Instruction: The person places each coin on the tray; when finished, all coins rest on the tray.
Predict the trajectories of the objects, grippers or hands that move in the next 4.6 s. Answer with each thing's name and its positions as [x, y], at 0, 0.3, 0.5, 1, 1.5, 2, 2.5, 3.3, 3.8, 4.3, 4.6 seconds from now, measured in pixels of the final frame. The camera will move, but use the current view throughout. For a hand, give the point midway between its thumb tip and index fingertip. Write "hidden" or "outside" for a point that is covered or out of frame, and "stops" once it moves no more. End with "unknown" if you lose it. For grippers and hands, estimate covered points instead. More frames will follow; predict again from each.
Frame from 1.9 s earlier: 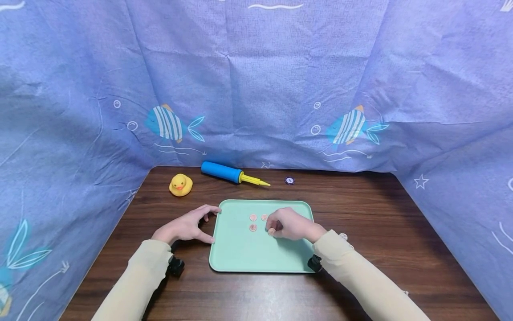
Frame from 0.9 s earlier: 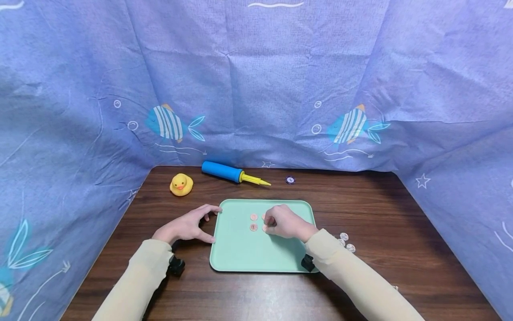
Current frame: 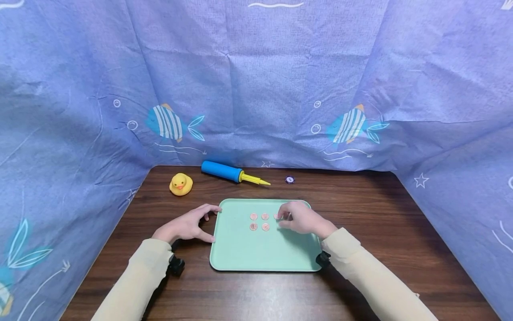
silver coin: [343, 236] [343, 236] [343, 236] [343, 236] [343, 235] [342, 234] [342, 233] [341, 233] [320, 223] [285, 225] [281, 227]
right hand: [279, 223] [297, 220] [308, 220] [337, 232] [344, 239] [345, 237] [344, 236] [342, 234] [320, 225] [289, 229] [282, 229]

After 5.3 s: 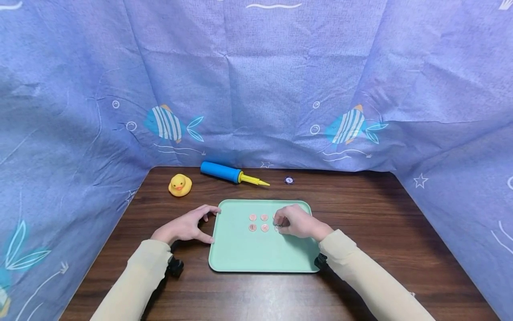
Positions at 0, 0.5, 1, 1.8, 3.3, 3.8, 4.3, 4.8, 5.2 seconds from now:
right hand: [278, 230] [284, 227] [316, 223] [342, 246] [340, 243] [339, 242] [339, 242] [340, 243] [336, 240]

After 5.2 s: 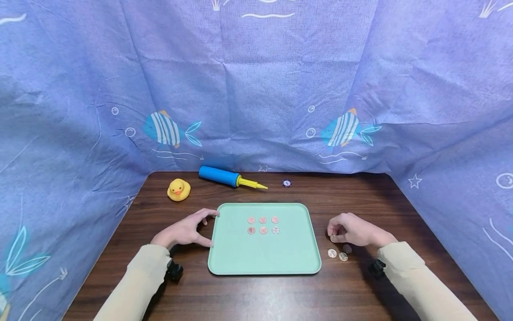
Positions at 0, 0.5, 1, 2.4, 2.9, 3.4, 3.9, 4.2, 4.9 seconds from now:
silver coin: [333, 238] [318, 230] [292, 230] [256, 241] [251, 242] stops
right hand: [333, 240] [317, 233] [293, 232] [254, 243] [250, 244] [248, 244] [264, 237] [278, 236] [313, 235]

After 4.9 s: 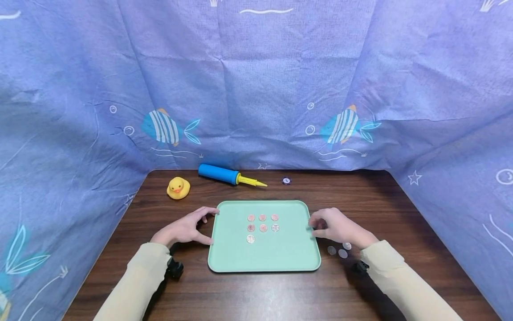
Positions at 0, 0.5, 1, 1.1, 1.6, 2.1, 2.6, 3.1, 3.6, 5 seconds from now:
silver coin: [332, 251] [332, 251] [330, 247] [330, 246] [330, 245] [329, 245] [328, 244] [329, 243] [328, 239] [275, 238]
right hand: [312, 233] [328, 246] [329, 248] [329, 247] [330, 246] [330, 246] [330, 246] [330, 245] [327, 240] [276, 241]

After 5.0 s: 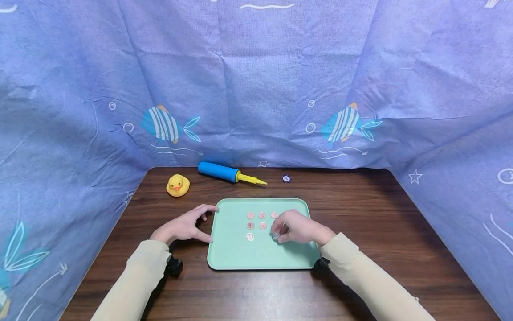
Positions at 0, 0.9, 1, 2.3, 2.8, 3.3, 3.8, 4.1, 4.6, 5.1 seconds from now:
silver coin: [275, 236] [265, 238] stops
right hand: [275, 239] [264, 239] [264, 240] [293, 228] [320, 230] [341, 240] [347, 245] stops

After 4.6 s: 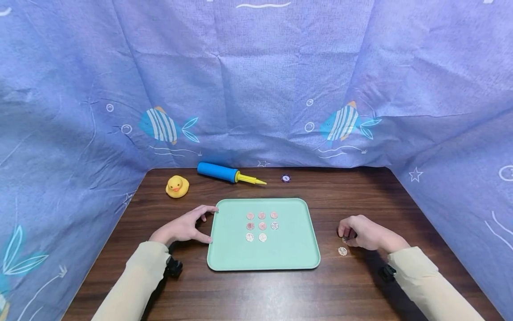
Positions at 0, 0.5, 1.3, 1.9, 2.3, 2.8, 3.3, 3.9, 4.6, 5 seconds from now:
silver coin: [345, 239] [345, 240] [345, 239] [341, 237] [332, 230] [315, 225] [294, 228] [281, 235] [276, 236] [275, 237]
right hand: [347, 243] [347, 243] [348, 243] [342, 238] [331, 232] [315, 227] [294, 231] [282, 238] [276, 240] [276, 240]

